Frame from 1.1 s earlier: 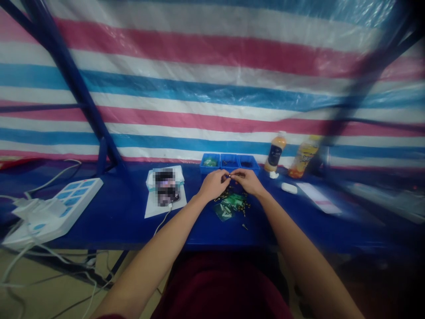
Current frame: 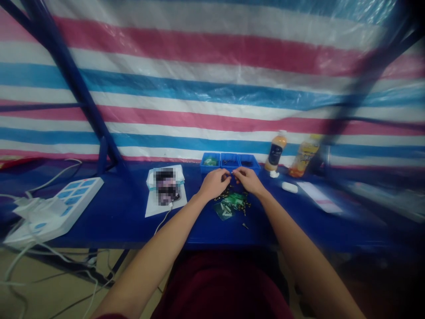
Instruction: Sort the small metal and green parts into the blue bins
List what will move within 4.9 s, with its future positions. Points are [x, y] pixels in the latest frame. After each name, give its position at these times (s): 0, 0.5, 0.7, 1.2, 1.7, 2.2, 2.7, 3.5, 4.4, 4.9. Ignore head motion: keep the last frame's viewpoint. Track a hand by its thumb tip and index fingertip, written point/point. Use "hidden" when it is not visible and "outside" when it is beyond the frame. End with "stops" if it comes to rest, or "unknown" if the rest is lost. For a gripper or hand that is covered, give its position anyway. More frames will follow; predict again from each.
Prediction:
small dark metal part: [232, 174] [240, 169] hidden hidden hidden hidden hidden hidden hidden hidden
small dark metal part: hidden hidden hidden hidden [241, 182] [232, 176] [233, 174] [232, 176] [240, 173] hidden
right hand: [233, 172]/[234, 177] [239, 166]/[240, 174] [238, 167]/[239, 166] [238, 185]/[239, 182] [244, 184]/[241, 185] [233, 178]/[232, 176] [233, 174]/[234, 174] [233, 175]/[233, 177] [238, 169]/[242, 177] [248, 163]/[246, 168]

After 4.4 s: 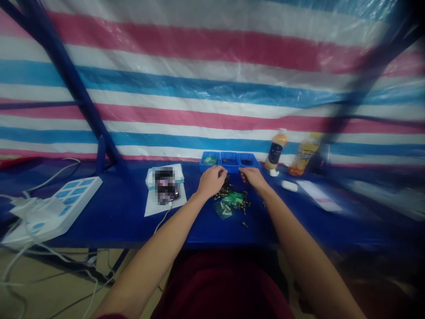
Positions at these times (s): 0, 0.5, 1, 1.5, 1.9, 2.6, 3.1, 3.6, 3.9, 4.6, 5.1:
small dark metal part: hidden hidden hidden hidden hidden [231, 183] [235, 173] hidden hidden hidden hidden
left hand: [227, 171]/[226, 173] [225, 176]/[224, 177] [223, 182]/[223, 182] [220, 181]/[222, 181] [221, 180]/[224, 179] [220, 181]/[224, 180] [221, 180]/[223, 180] [222, 181]/[223, 180] [222, 181]/[224, 179] [228, 174]/[229, 173] [229, 173]/[230, 175]
right hand: [238, 168]/[242, 176] [248, 162]/[246, 167] [233, 185]/[232, 182] [232, 184]/[231, 185] [234, 183]/[232, 183] [234, 182]/[232, 183] [237, 172]/[238, 174] [245, 164]/[247, 165] [244, 167]/[244, 169] [227, 180]/[225, 179] [232, 172]/[231, 173]

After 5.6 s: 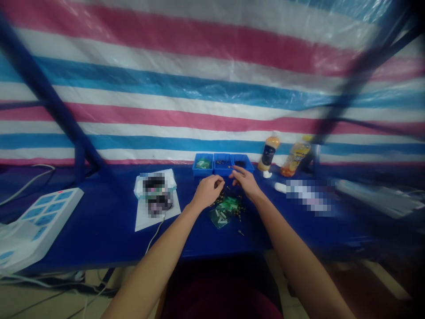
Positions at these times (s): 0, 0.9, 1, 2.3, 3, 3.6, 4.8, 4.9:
small dark metal part: hidden hidden [234, 190] [227, 182] [231, 177] hidden hidden hidden
left hand: [223, 183]/[225, 184] [219, 183]/[220, 184] [220, 183]/[220, 184] [226, 182]/[225, 187] [224, 178]/[225, 182] [211, 175]/[209, 178] [212, 178]/[210, 177] [214, 179]/[213, 179]
right hand: [234, 171]/[233, 172] [237, 190]/[235, 188] [236, 189]/[235, 189] [227, 184]/[228, 181] [231, 174]/[234, 183] [242, 182]/[241, 182] [236, 184]/[231, 179] [234, 183]/[230, 177]

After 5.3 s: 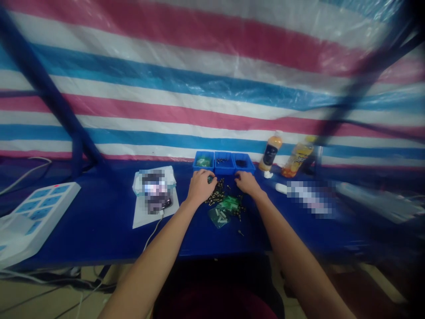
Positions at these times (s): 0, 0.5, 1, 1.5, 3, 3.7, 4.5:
small dark metal part: hidden hidden hidden [233, 179] [225, 178] [240, 166] hidden
left hand: [216, 177]/[216, 178] [216, 177]/[216, 177] [216, 178]/[219, 177] [217, 178]/[220, 178] [223, 181]/[224, 180] [223, 179]/[224, 174] [219, 179]/[221, 176]
right hand: [237, 179]/[235, 175] [236, 178]/[236, 179] [235, 182]/[231, 183] [236, 182]/[232, 180] [226, 174]/[227, 181] [239, 167]/[239, 169] [232, 184]/[228, 184]

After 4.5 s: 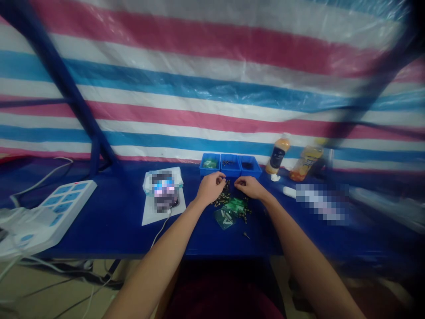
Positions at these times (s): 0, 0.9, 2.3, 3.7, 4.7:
left hand: [224, 180]/[226, 178] [227, 174]/[226, 182] [230, 185]/[230, 182] [220, 174]/[214, 183] [224, 179]/[222, 184]
right hand: [237, 186]/[234, 186] [233, 176]/[233, 178] [241, 192]/[238, 192] [243, 183]/[242, 182] [247, 182]/[247, 187]

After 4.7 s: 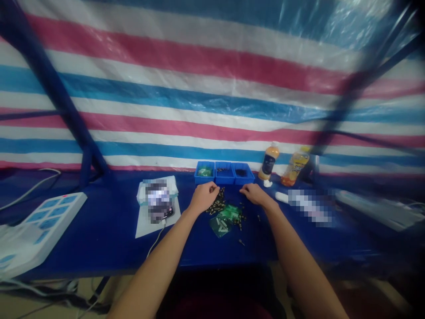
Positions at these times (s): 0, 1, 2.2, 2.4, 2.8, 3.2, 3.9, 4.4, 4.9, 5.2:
small dark metal part: hidden hidden hidden [245, 204] [237, 185] [244, 179] hidden hidden hidden hidden
small dark metal part: hidden hidden hidden hidden hidden hidden hidden [230, 199] [231, 184] [232, 183]
left hand: [218, 188]/[217, 193] [215, 187]/[215, 191] [215, 187]/[215, 191] [216, 187]/[216, 191] [218, 188]/[218, 192] [219, 189]/[218, 193] [218, 187]/[216, 192] [225, 199]/[220, 180] [214, 185]/[216, 186] [230, 190]/[226, 168]
right hand: [241, 190]/[241, 195] [225, 192]/[221, 192] [245, 198]/[240, 197] [247, 204]/[244, 203] [239, 186]/[237, 185] [247, 176]/[246, 180] [235, 189]/[234, 189] [231, 199]/[229, 200] [232, 187]/[230, 185] [234, 185]/[231, 181]

